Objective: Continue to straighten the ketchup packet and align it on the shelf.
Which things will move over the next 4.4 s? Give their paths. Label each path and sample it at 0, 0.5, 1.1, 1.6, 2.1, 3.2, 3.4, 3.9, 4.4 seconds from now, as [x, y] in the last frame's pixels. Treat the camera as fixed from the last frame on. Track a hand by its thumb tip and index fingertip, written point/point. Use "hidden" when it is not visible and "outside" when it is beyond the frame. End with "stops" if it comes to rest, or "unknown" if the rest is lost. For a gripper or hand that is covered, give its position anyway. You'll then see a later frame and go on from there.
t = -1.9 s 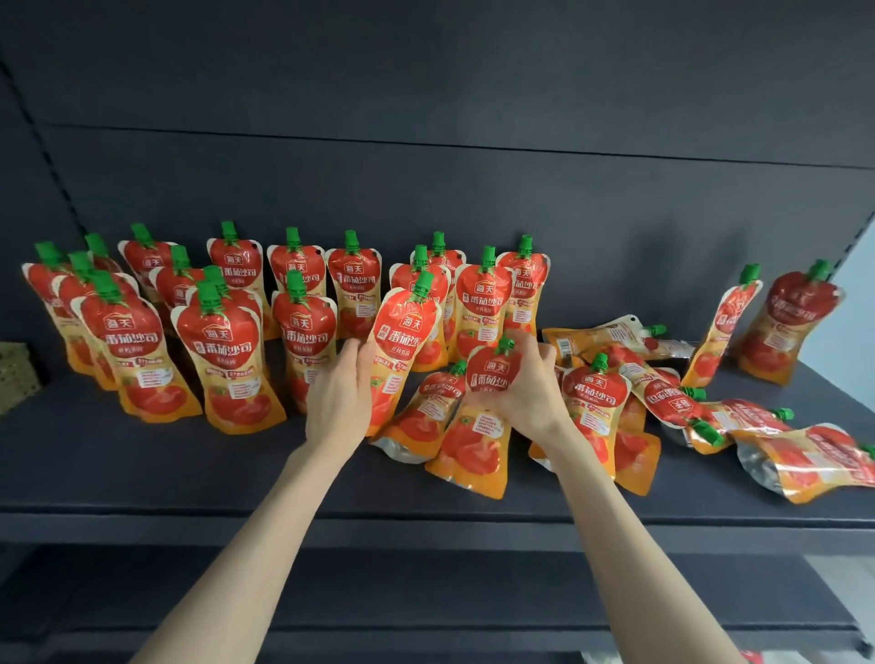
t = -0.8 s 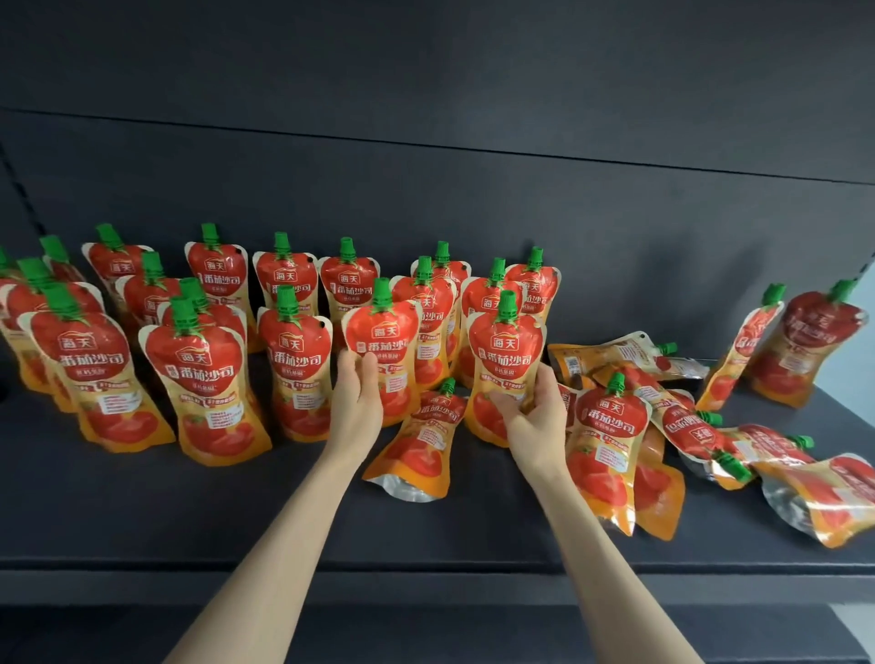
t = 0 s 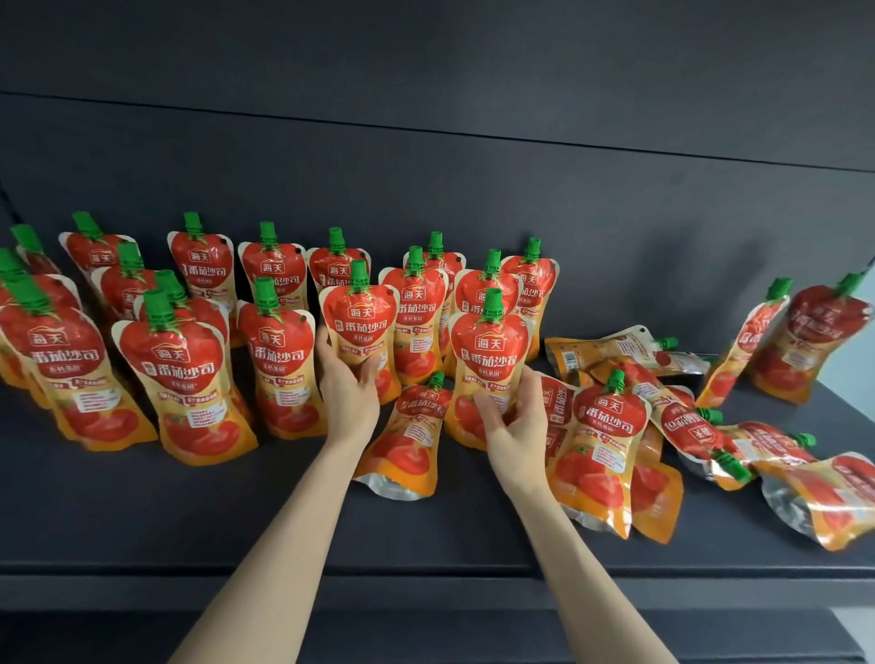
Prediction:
red ketchup pouch with green cap: [361, 335] [356, 312] stops
red ketchup pouch with green cap: [485, 372] [489, 368] [496, 376] [456, 364] [458, 364] [460, 349] stops
red ketchup pouch with green cap: [409, 441] [409, 441] [404, 452] [373, 373] [375, 374] [378, 363] stops
red ketchup pouch with green cap: [602, 452] [602, 452] [602, 452] [602, 452] [602, 452] [602, 452] [602, 452] [624, 455] [633, 429]
red ketchup pouch with green cap: [675, 418] [675, 418] [675, 418] [675, 418] [675, 418] [675, 418] [675, 418] [677, 413] [713, 396]
left hand: [379, 350]/[326, 320] [411, 394]/[367, 365] [429, 454]/[397, 413] [393, 411]/[359, 368] [389, 417]/[355, 386] [491, 437]/[484, 421] [577, 437]/[564, 424] [638, 450]/[569, 421] [636, 419]/[594, 402]
right hand: [480, 391]/[499, 361] [483, 385]/[498, 367] [498, 384]/[505, 377] [442, 398]/[463, 364] [441, 401]/[469, 366] [564, 399]/[562, 389] [630, 409]/[629, 399] [666, 426]/[683, 403] [708, 416]/[718, 356]

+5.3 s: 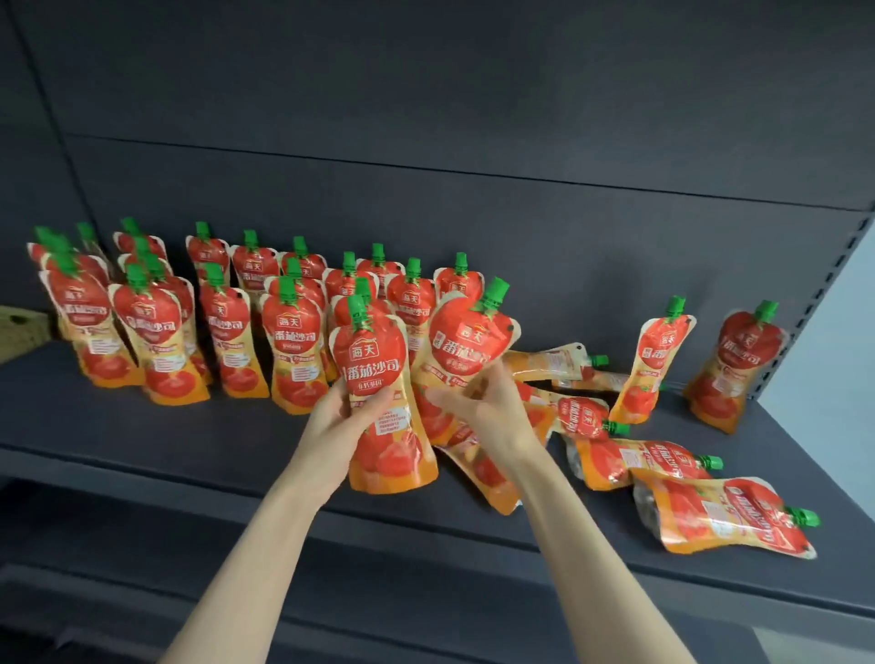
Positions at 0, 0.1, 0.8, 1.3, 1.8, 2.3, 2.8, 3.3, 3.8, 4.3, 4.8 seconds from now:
red ketchup pouch with green cap: [381, 400] [345, 394] [282, 377] [282, 377] [282, 377] [282, 377] hidden hidden hidden hidden hidden
red ketchup pouch with green cap: [458, 359] [433, 359] [361, 384] [358, 392] stops
red ketchup pouch with green cap: [550, 363] [550, 363] [550, 363] [550, 363] [550, 363] [550, 363] [543, 365] [550, 357] [537, 329] [520, 324] [520, 322]
left hand: [400, 388]/[389, 365] [360, 384]/[352, 359] [293, 412]/[278, 373] [276, 429]/[254, 399] [473, 424]/[471, 414] [536, 362]/[520, 342] [546, 369]/[530, 346] [548, 361]/[536, 341] [534, 322]/[533, 314] [527, 337]/[510, 320] [555, 344]/[542, 335]
right hand: [428, 387]/[447, 353] [404, 386]/[425, 359] [348, 408]/[378, 380] [378, 413]/[407, 386] [543, 397]/[542, 393] [574, 370]/[571, 368] [645, 366]/[660, 372] [628, 357]/[661, 352] [627, 363]/[649, 350] [629, 374]/[655, 359] [638, 374]/[667, 362]

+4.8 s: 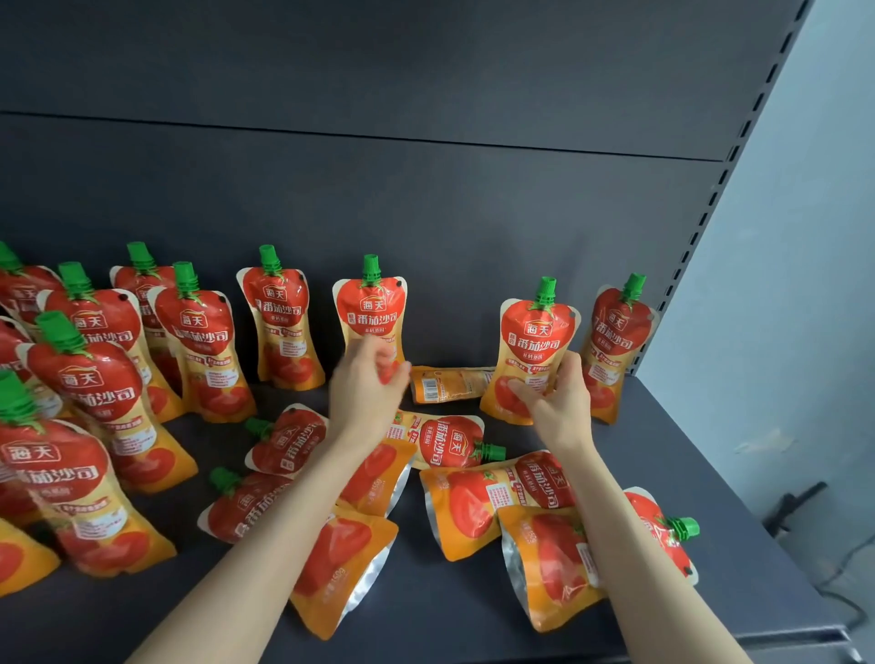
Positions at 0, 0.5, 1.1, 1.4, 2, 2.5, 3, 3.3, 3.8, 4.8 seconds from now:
red ketchup pouch with green cap: [530, 353] [556, 359] [520, 347] [521, 337] [526, 336] [530, 320] stops
red ketchup pouch with green cap: [455, 385] [475, 376] [455, 341] [454, 335] [450, 335] [454, 322] stops
red ketchup pouch with green cap: [615, 348] [615, 348] [615, 348] [615, 348] [615, 348] [615, 348] [619, 374] [631, 382] [622, 379] [623, 369]
red ketchup pouch with green cap: [495, 498] [495, 498] [495, 498] [495, 498] [495, 498] [495, 498] [516, 494] [548, 427] [541, 384] [555, 373]
left hand: [407, 357]/[391, 346] [463, 371]/[460, 353] [454, 365]/[445, 336] [457, 361]/[440, 328] [446, 363]/[424, 333] [507, 415]/[497, 403] [559, 474]/[532, 449] [565, 393]/[537, 369] [545, 414]/[518, 371] [528, 415]/[508, 385]
right hand: [510, 378]/[541, 358] [537, 379]/[563, 362] [507, 368]/[528, 348] [506, 358]/[531, 337] [517, 359]/[544, 334] [595, 361]/[634, 360] [617, 394]/[617, 382] [626, 398]/[628, 375] [607, 405]/[619, 370] [643, 402]/[651, 373]

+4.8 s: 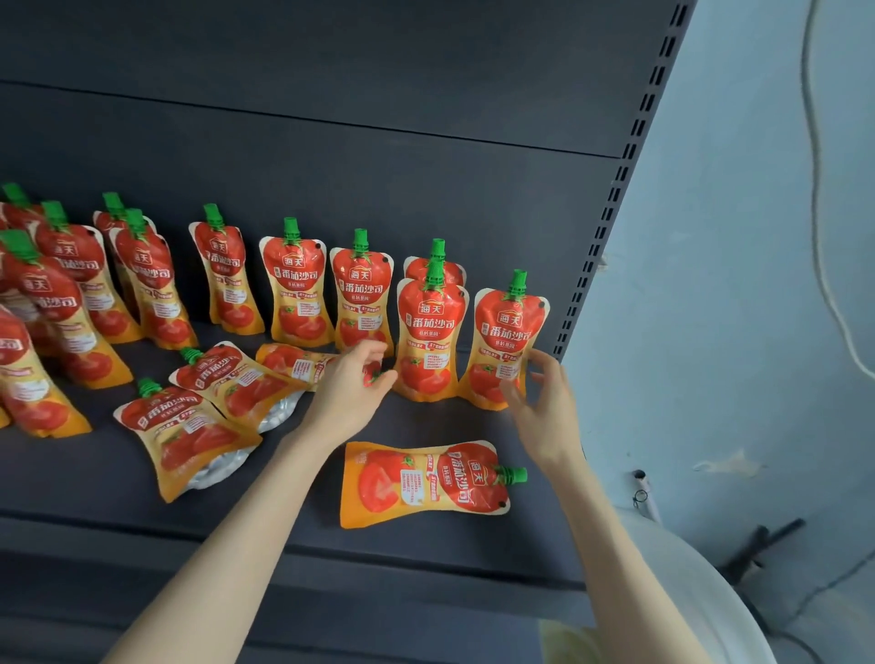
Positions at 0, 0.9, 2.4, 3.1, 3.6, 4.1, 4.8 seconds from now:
red ketchup pouch with green cap: [239, 385] [238, 384] [224, 325] [249, 317] [243, 316] [239, 310] [239, 310]
red ketchup pouch with green cap: [301, 366] [293, 364] [273, 318] [310, 322] [312, 324] stops
left hand: [394, 367]/[386, 341] [243, 375]/[223, 346] [241, 325]/[225, 291] [257, 339]/[253, 309] [250, 338]/[244, 309] [225, 341]/[207, 311] [432, 365]/[406, 327]
right hand: [504, 371]/[524, 349] [312, 361]/[334, 347] [295, 302]/[312, 278] [305, 328]/[333, 299] [308, 327]/[334, 294] [319, 333]/[346, 318] [486, 360]/[531, 344]

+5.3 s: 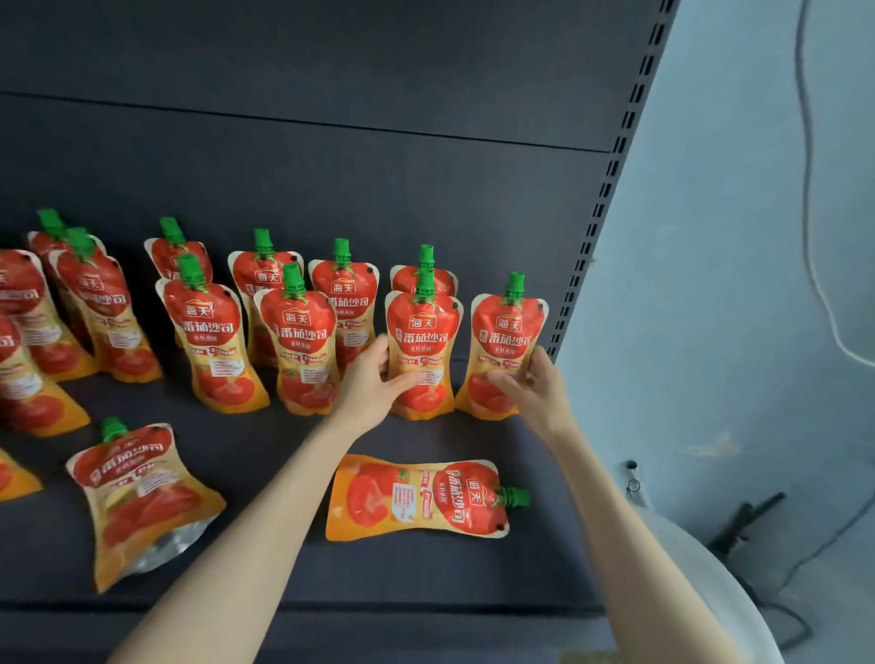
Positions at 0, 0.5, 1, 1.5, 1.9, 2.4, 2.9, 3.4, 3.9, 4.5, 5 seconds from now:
red ketchup pouch with green cap: [418, 498] [418, 498] [420, 499] [309, 490] [261, 437] [293, 427] [297, 427] [326, 406] [332, 402] [339, 406] [339, 406]
red ketchup pouch with green cap: [141, 500] [141, 500] [141, 500] [141, 500] [141, 500] [179, 502] [139, 454] [203, 403] [211, 400] stops
left hand: [427, 373]/[411, 342] [426, 372]/[408, 343] [410, 479]/[386, 441] [288, 495]/[263, 480] [157, 499]/[137, 484] [174, 529]/[142, 452] [132, 505]/[125, 464] [221, 461]/[215, 415] [222, 451]/[217, 397] [161, 500]/[165, 461] outside
right hand: [488, 371]/[504, 356] [493, 371]/[509, 352] [471, 462]/[482, 442] [329, 470]/[375, 443] [267, 422]/[286, 395] [273, 465]/[291, 439] [280, 464]/[290, 440] [293, 461]/[324, 419] [303, 453]/[338, 415] [296, 505]/[328, 453] outside

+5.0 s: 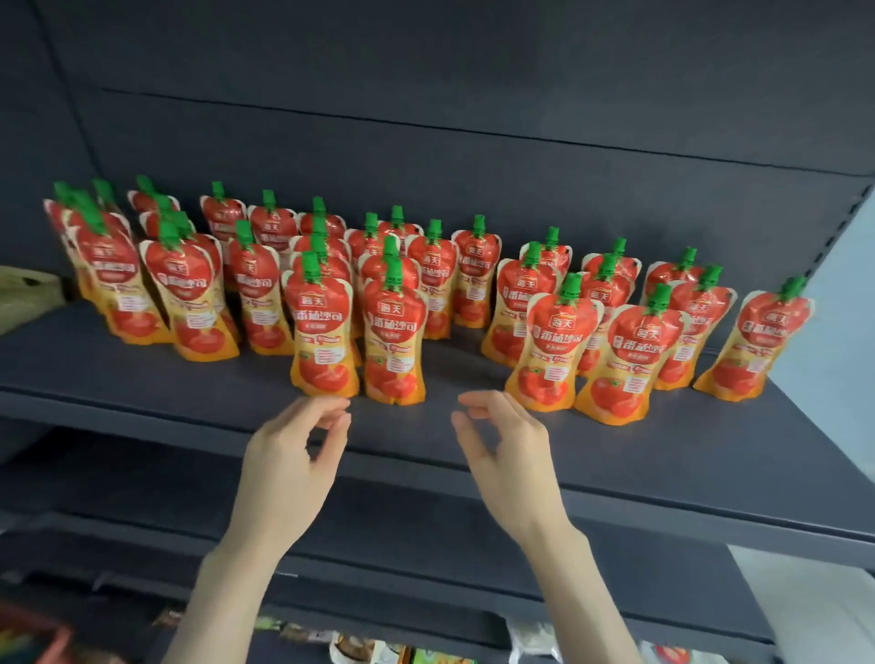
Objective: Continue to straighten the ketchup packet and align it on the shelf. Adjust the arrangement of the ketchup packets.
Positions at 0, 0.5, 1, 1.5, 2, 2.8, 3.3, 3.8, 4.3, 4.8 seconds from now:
red ketchup pouch with green cap: [150, 204] [150, 204] [150, 204] [150, 204] [148, 205] [149, 207] [143, 207] [140, 205] [90, 180] [90, 180]
red ketchup pouch with green cap: [223, 216] [223, 216] [223, 216] [223, 216] [218, 222] [216, 219] [210, 219] [207, 217] [150, 194] [150, 194]
red ketchup pouch with green cap: [115, 219] [115, 219] [115, 219] [115, 219] [115, 219] [115, 219] [115, 219] [115, 219] [115, 219] [143, 220]
red ketchup pouch with green cap: [160, 226] [160, 226] [160, 226] [160, 226] [160, 226] [160, 226] [160, 226] [160, 226] [160, 226] [178, 229]
left hand: [347, 423]/[351, 403] [37, 378]/[44, 357] [21, 202]/[24, 189] [129, 171]/[140, 159] [153, 193]/[152, 193] [155, 193]/[156, 194] [147, 195]/[152, 196] [144, 194]/[154, 195] [68, 168]/[101, 181] [113, 180]/[122, 186]
right hand: [457, 413]/[456, 396] [131, 355]/[141, 341] [77, 176]/[89, 171] [165, 169]/[186, 154] [199, 201]/[210, 188] [199, 193]/[207, 188] [193, 195]/[202, 188] [192, 195]/[201, 183] [120, 190]/[148, 194] [160, 203]/[168, 204]

